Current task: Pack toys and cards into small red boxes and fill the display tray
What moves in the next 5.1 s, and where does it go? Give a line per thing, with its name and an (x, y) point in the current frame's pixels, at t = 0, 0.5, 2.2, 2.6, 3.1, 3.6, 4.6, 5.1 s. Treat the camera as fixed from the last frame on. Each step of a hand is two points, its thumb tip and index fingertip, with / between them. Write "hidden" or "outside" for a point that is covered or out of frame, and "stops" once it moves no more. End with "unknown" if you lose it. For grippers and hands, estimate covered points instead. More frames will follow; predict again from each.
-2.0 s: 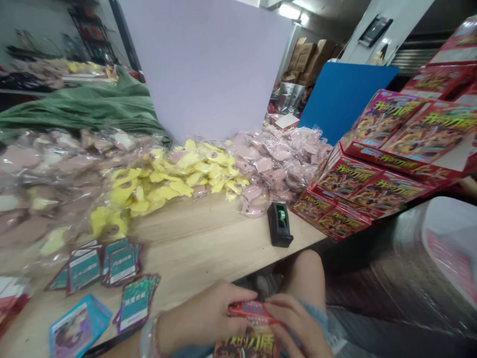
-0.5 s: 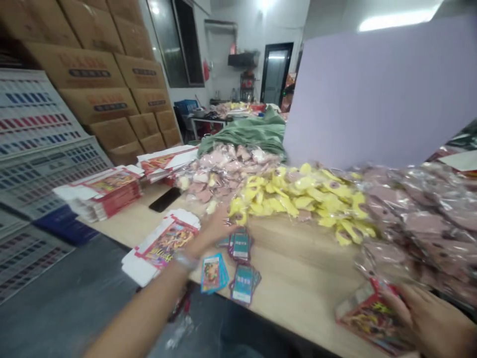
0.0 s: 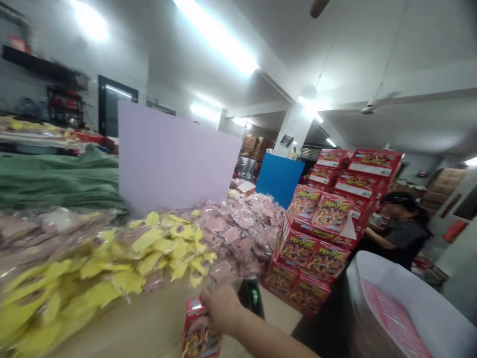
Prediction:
small red toy box: (201, 333) (325, 180) (308, 211) stops
small red toy box: outside (284, 272) outside outside outside (215, 345) outside (192, 355)
right hand: (192, 315)/(202, 310) (341, 177)/(338, 178) outside outside outside (259, 324)/(257, 323) (175, 335)/(182, 321) outside

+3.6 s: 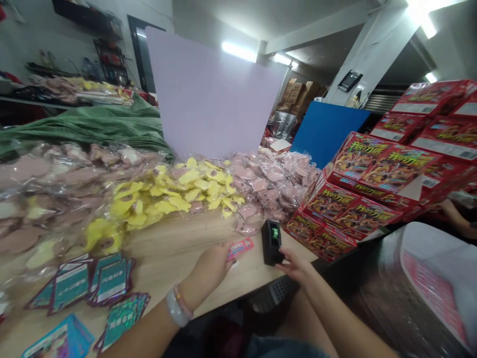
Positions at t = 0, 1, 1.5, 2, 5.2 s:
small red toy box: (240, 250) (227, 264) (225, 251) stops
left hand: (234, 259)/(235, 249) (115, 276)/(119, 266) (69, 299)/(75, 297) (54, 293)/(65, 289) (246, 297)/(253, 268)
right hand: (276, 248)/(275, 247) (212, 234)/(217, 230) (108, 292)/(100, 296) (106, 273)/(102, 278) (267, 260)/(259, 255)

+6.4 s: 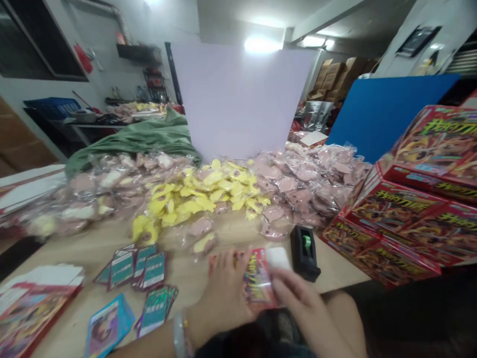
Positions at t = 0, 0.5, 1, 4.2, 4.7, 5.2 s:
small red toy box: (252, 278) (264, 326) outside outside hidden hidden
small red toy box: (30, 313) (30, 313) (30, 313) (454, 203) (278, 271) (248, 341)
left hand: (264, 304)/(255, 245) outside/(247, 300) outside/(233, 300) outside/(453, 169) (266, 306)/(257, 277) (243, 350)/(220, 298)
right hand: (273, 273)/(266, 263) (296, 291)/(280, 288) outside/(255, 346) outside unknown

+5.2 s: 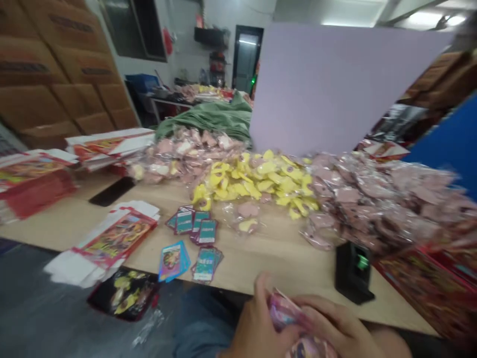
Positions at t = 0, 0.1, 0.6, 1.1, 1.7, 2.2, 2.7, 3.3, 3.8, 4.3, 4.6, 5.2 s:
small red toy box: (298, 328) (305, 340) (305, 347) (318, 276) (335, 300) (284, 259) (284, 259) (284, 259) (284, 259) (284, 259) (284, 259) (310, 268)
bunch of cards and bagged toy: hidden hidden hidden hidden hidden hidden hidden hidden (237, 230) (267, 208) (249, 211) (352, 294)
left hand: (295, 333)/(271, 279) (301, 340)/(271, 277) outside/(285, 282) (318, 280)/(331, 268) (328, 309)/(329, 292) (179, 252)/(181, 231) (185, 230)/(186, 226) (177, 222)/(184, 222) (181, 222)/(181, 227) unknown

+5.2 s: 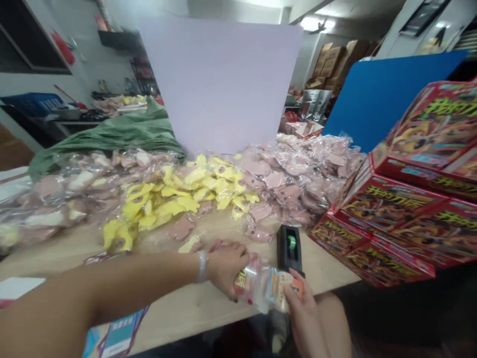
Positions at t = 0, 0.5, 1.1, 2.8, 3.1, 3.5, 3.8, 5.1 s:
small red toy box: (242, 275) (228, 298) outside (252, 276) (260, 267) (271, 255) outside (428, 134)
small red toy box: (15, 293) (15, 293) (15, 293) (15, 293) (15, 293) (192, 245) (251, 228) (405, 206)
left hand: (235, 301)/(257, 256) (244, 341)/(245, 260) outside (243, 306)/(250, 265) unknown
right hand: (290, 286)/(293, 273) (245, 298)/(243, 292) outside (251, 282)/(254, 300) unknown

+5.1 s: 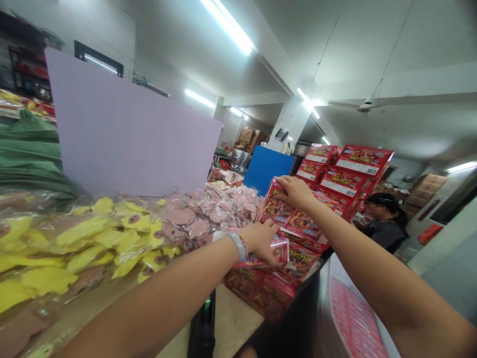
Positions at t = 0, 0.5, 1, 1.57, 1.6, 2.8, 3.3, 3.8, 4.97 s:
small red toy box: (265, 254) outside outside outside outside outside outside outside outside
left hand: (278, 267)/(282, 230) (189, 354)/(178, 314) outside unknown
right hand: (276, 194)/(276, 179) outside outside unknown

